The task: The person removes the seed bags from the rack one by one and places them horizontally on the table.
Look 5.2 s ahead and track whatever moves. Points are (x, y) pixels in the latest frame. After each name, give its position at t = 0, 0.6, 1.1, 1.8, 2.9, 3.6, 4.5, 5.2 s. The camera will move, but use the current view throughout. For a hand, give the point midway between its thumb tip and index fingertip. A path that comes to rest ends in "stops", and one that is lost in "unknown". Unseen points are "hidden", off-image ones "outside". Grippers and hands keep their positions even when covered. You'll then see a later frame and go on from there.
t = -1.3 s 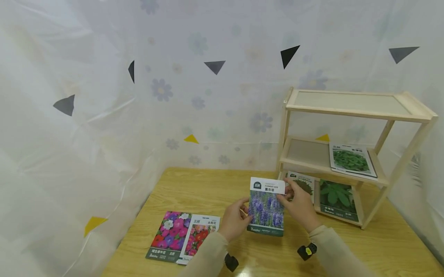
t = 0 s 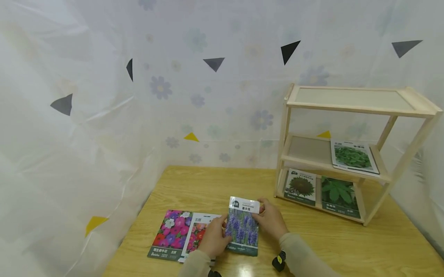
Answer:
purple lavender seed packet: (243, 226) (242, 234) (241, 236) (237, 239) stops
left hand: (233, 225) (233, 238) (239, 246) (236, 255) (235, 253) (237, 253) (245, 236) (266, 209)
right hand: (257, 207) (254, 217) (252, 219) (246, 221) (246, 220) (246, 219) (275, 215) (334, 186)

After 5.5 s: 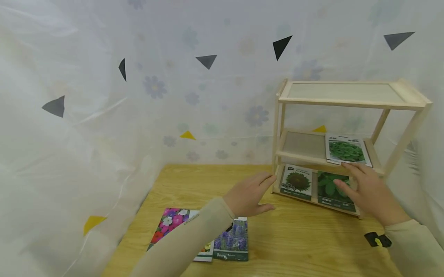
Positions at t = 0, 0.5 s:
left hand: (279, 193) (306, 171)
right hand: (339, 174) (344, 158)

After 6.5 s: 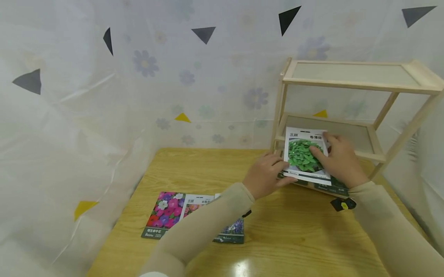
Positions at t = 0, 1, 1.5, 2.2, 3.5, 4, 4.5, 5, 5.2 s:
white seed packet with green mint leaves: (306, 155) (282, 169) (274, 180) (269, 199) (264, 219) (263, 221) stops
left hand: (294, 175) (269, 187) (263, 197) (261, 215) (256, 236) (253, 242) (252, 243) (254, 241) (257, 235)
right hand: (320, 140) (297, 166) (290, 179) (283, 196) (275, 215) (274, 217) (273, 217) (274, 217) (278, 211)

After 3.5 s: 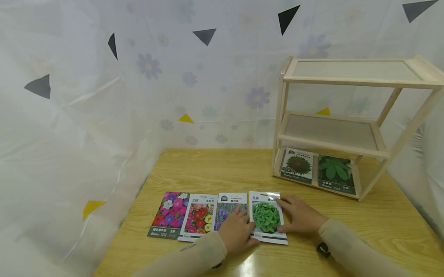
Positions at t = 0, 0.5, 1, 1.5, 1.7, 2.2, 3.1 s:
left hand: (260, 234) (257, 240) (256, 241) (257, 240) (261, 233) (274, 200) (295, 180)
right hand: (279, 214) (278, 215) (277, 216) (278, 215) (281, 209) (304, 186) (308, 173)

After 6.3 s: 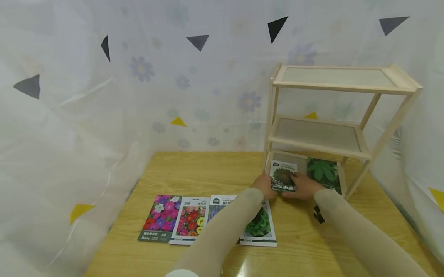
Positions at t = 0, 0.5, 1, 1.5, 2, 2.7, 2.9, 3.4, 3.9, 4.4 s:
sunflower seed packet: (284, 177) (284, 182) (285, 184) (286, 185) (289, 189) (292, 203) (292, 207) (292, 213) (292, 217) (291, 221)
left hand: (277, 188) (277, 188) (278, 192) (281, 192) (286, 201) (288, 221) (291, 225) (295, 230) (292, 237) (291, 241)
right hand: (289, 185) (292, 176) (295, 174) (296, 177) (297, 180) (298, 193) (298, 198) (298, 204) (299, 208) (299, 210)

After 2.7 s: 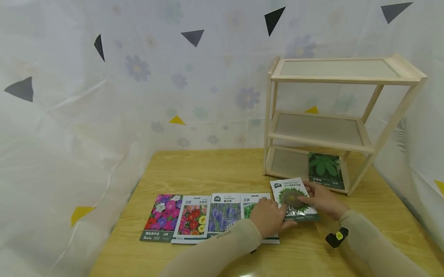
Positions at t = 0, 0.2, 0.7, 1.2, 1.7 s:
sunflower seed packet: (293, 199) (294, 203) (294, 210) (294, 213) (293, 217)
left hand: (290, 218) (293, 221) (297, 227) (295, 233) (293, 238)
right hand: (300, 189) (300, 194) (300, 200) (301, 205) (301, 206)

